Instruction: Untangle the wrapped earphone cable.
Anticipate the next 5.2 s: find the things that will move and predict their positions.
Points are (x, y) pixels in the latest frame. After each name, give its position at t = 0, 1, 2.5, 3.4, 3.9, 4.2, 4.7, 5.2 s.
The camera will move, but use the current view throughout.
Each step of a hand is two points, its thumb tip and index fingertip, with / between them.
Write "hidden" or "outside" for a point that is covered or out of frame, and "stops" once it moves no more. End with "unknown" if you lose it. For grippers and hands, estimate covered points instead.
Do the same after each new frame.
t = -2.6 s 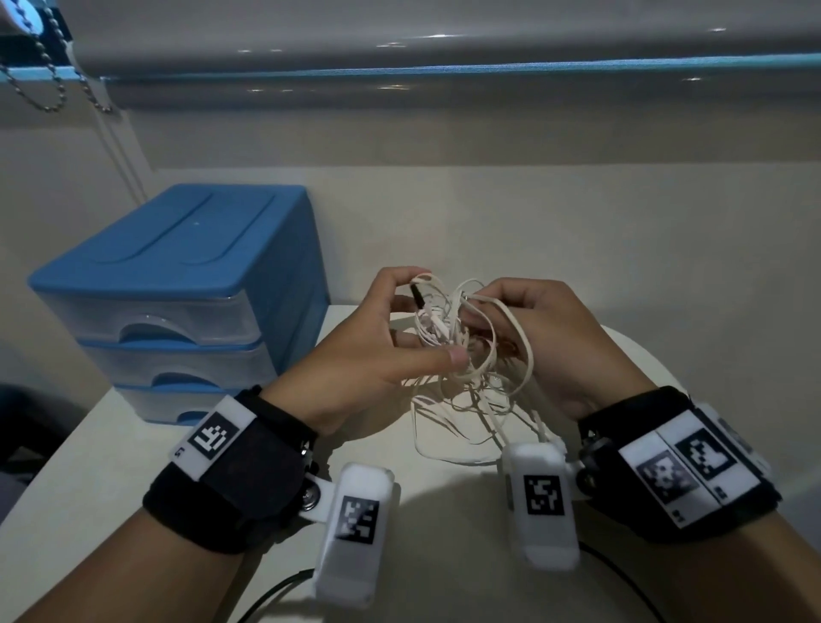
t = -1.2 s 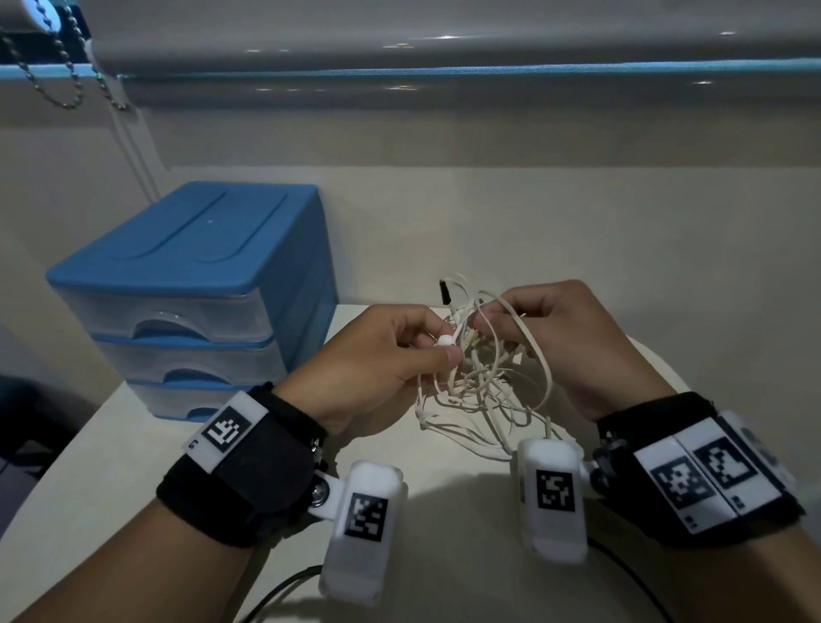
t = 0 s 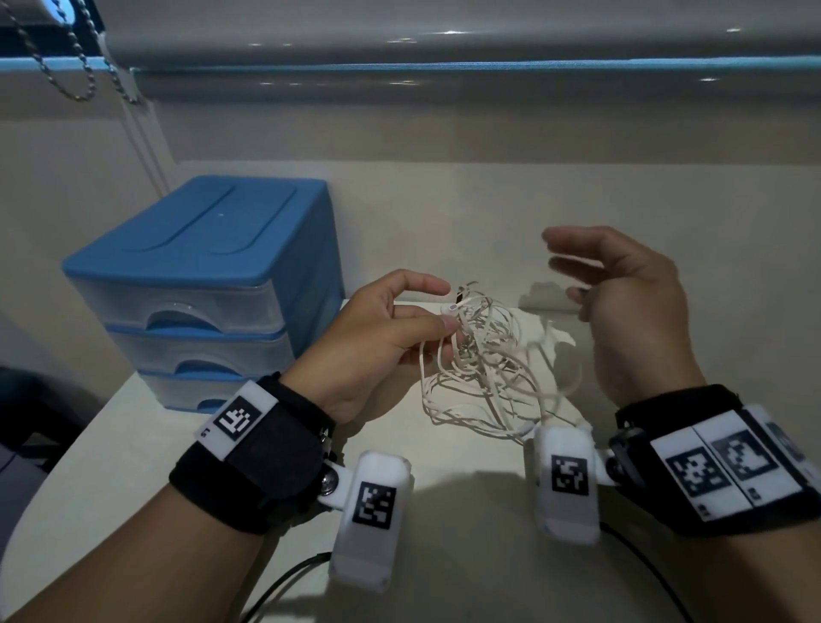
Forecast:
left hand: (452, 325)/(449, 295) (434, 334)/(453, 293) (457, 320)/(470, 324) (462, 314)/(466, 317) (476, 318)/(472, 315) (476, 330)/(466, 323) (462, 336)/(460, 327) (464, 335)/(478, 335)
right hand: (579, 312)/(549, 241) (532, 275)/(530, 270) (550, 250)/(528, 324) (502, 299)/(487, 287) (487, 307)/(486, 318) (492, 276)/(489, 328) (554, 244)/(552, 255) (510, 251)/(500, 316)

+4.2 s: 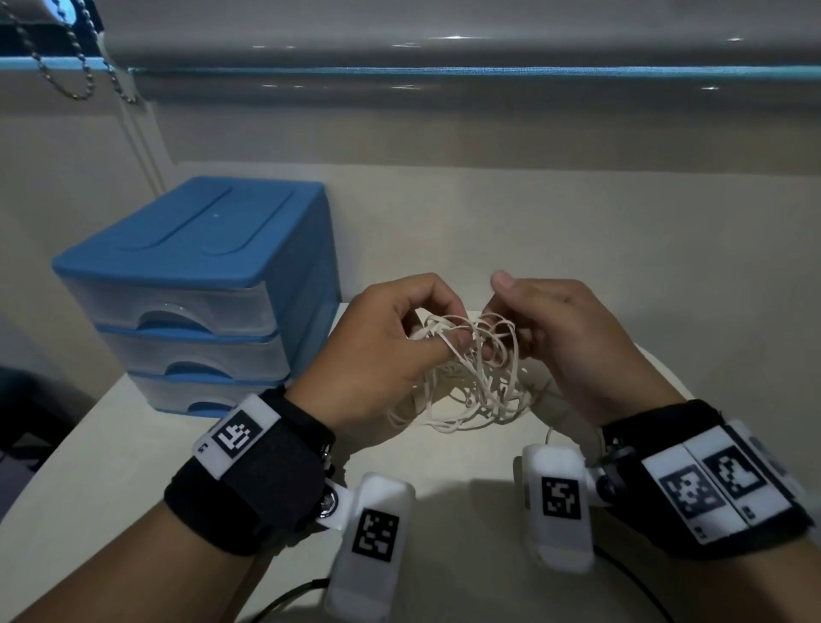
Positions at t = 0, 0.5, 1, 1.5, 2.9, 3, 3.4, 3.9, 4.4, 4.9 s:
tangled white earphones: (472, 370) (466, 372) (468, 375) (468, 369) (448, 360) (446, 363) (456, 396) (445, 383) stops
left hand: (473, 335)/(462, 329) (459, 341)/(456, 332) (461, 340)/(474, 341) (459, 336)/(474, 335) (416, 313)/(446, 326) (421, 289)/(432, 314) (475, 330)/(463, 303) (420, 311)/(447, 318) (433, 307)/(445, 332) (464, 411)/(472, 356)
right hand: (490, 282)/(486, 334) (552, 250)/(550, 261) (508, 256)/(497, 321) (571, 235)/(525, 219) (486, 324)/(481, 302) (490, 320)/(486, 313) (468, 309)/(469, 309) (580, 232)/(574, 245) (723, 249)/(694, 248) (590, 237)/(595, 249)

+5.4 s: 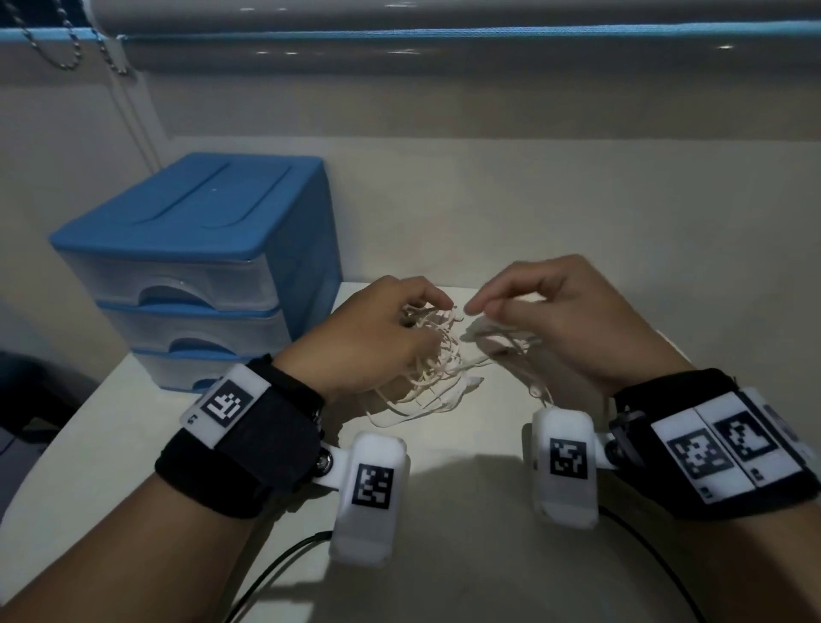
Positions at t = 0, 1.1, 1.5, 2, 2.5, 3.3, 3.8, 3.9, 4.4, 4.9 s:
tangled white earphones: (434, 360) (426, 354) (426, 358) (429, 360) (427, 354) (418, 356) (439, 340) (441, 338) (479, 342) (468, 354)
left hand: (445, 332)/(460, 305) (432, 260)/(436, 275) (448, 275)/(456, 263) (450, 281)/(453, 283) (422, 256)/(442, 273) (392, 241)/(420, 272) (411, 260)/(419, 285) (403, 262)/(423, 273) (436, 337)/(454, 324) (443, 322)/(443, 332)
right hand: (487, 310)/(474, 316) (591, 222)/(586, 227) (527, 251)/(541, 177) (501, 251)/(493, 267) (607, 215)/(602, 231) (465, 315)/(468, 313) (541, 249)/(554, 263) (553, 250)/(562, 258) (549, 235)/(554, 248) (471, 293)/(493, 275)

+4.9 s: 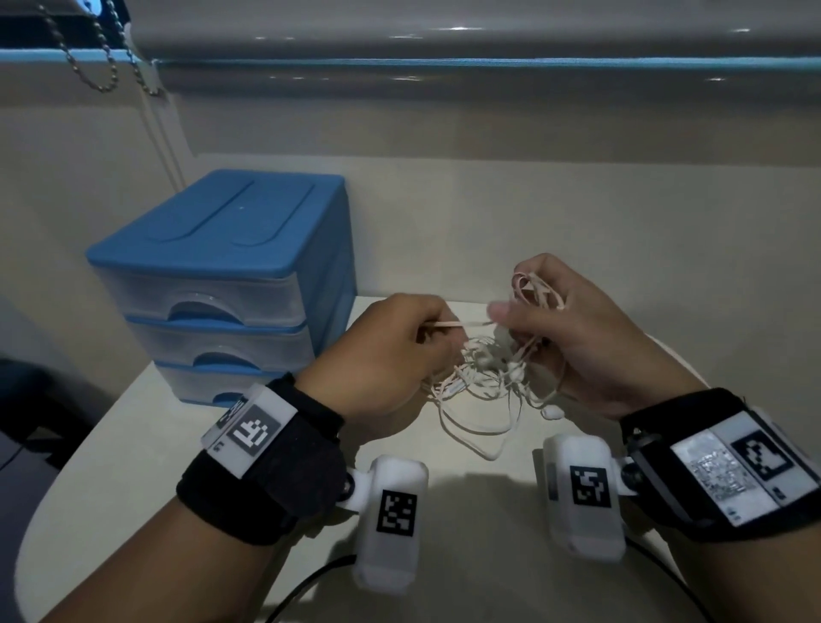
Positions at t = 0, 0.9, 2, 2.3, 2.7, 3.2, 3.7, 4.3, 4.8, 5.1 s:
tangled white earphones: (488, 370) (477, 370) (469, 362) (469, 364) (451, 363) (464, 362) (494, 355) (491, 355) (477, 354) (483, 359)
left hand: (462, 338)/(462, 348) (435, 271)/(430, 266) (448, 283)/(464, 296) (449, 286)/(470, 291) (447, 270)/(473, 281) (469, 280)/(488, 259) (486, 360)/(478, 341) (483, 343)/(481, 329) (467, 327)/(477, 323) (480, 352)/(489, 320)
right hand: (491, 310)/(512, 292) (512, 291)/(504, 306) (500, 306)/(486, 305) (505, 301)/(502, 318) (477, 344)/(465, 350) (469, 339)/(469, 350) (508, 290)/(497, 306) (510, 286)/(500, 301) stops

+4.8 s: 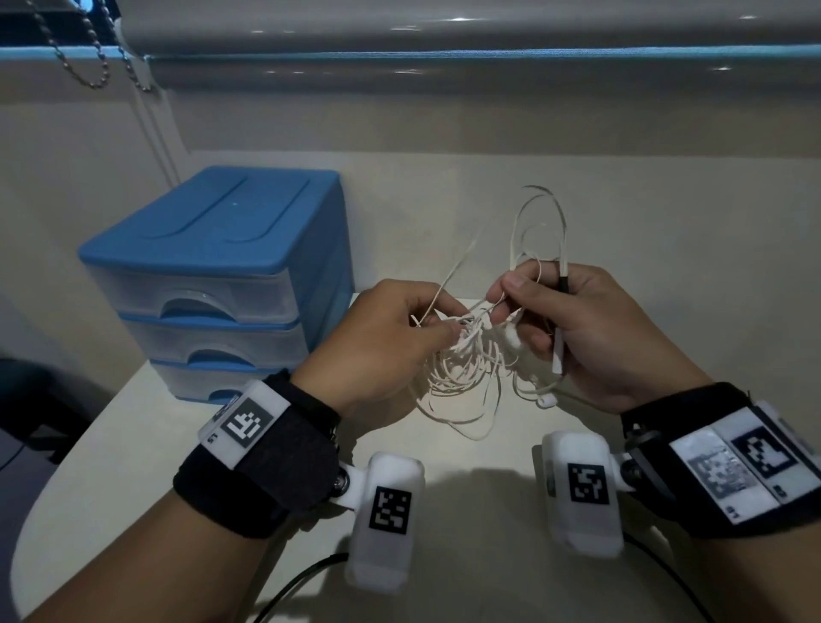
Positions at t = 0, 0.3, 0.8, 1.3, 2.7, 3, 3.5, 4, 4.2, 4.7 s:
tangled white earphones: (472, 349) (479, 355) (473, 361) (471, 363) (472, 363) (454, 358) (449, 358) (453, 359) (457, 358) (448, 360)
left hand: (463, 323)/(473, 319) (475, 348)/(484, 315) (477, 321)/(467, 314) (460, 305)/(456, 311) (462, 288)/(459, 311) (392, 251)/(400, 273) (402, 252)/(411, 246) (457, 276)/(466, 231) (473, 310)/(493, 289) (432, 263)/(448, 270)
right hand: (508, 278)/(493, 298) (507, 279)/(500, 299) (510, 273)/(490, 282) (514, 272)/(496, 286) (526, 261)/(503, 275) (532, 279)/(521, 298) (482, 355)/(490, 286) (488, 317)/(486, 268) (509, 285)/(512, 247) (528, 265)/(526, 273)

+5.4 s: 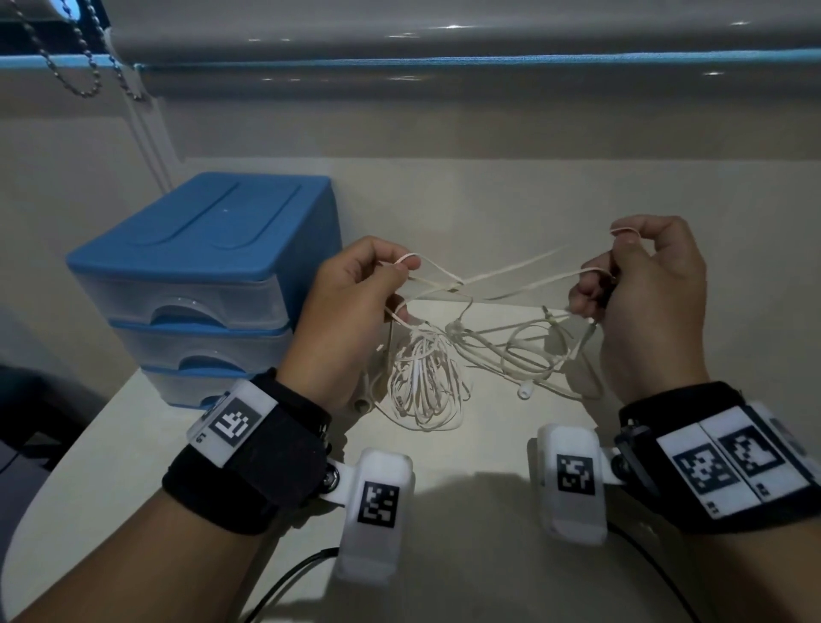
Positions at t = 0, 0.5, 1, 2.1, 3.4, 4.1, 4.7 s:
left hand: (400, 267)/(416, 267) (440, 289)/(439, 281) (442, 299)/(444, 291) (437, 302)/(462, 297) (401, 256)/(435, 275) (393, 268)/(425, 284) (383, 276)/(420, 274)
right hand: (629, 239)/(616, 226) (571, 297)/(549, 291) (526, 261)/(558, 173) (621, 232)/(615, 235) (489, 313)/(474, 321) (543, 245)/(543, 266) (578, 231)/(578, 247)

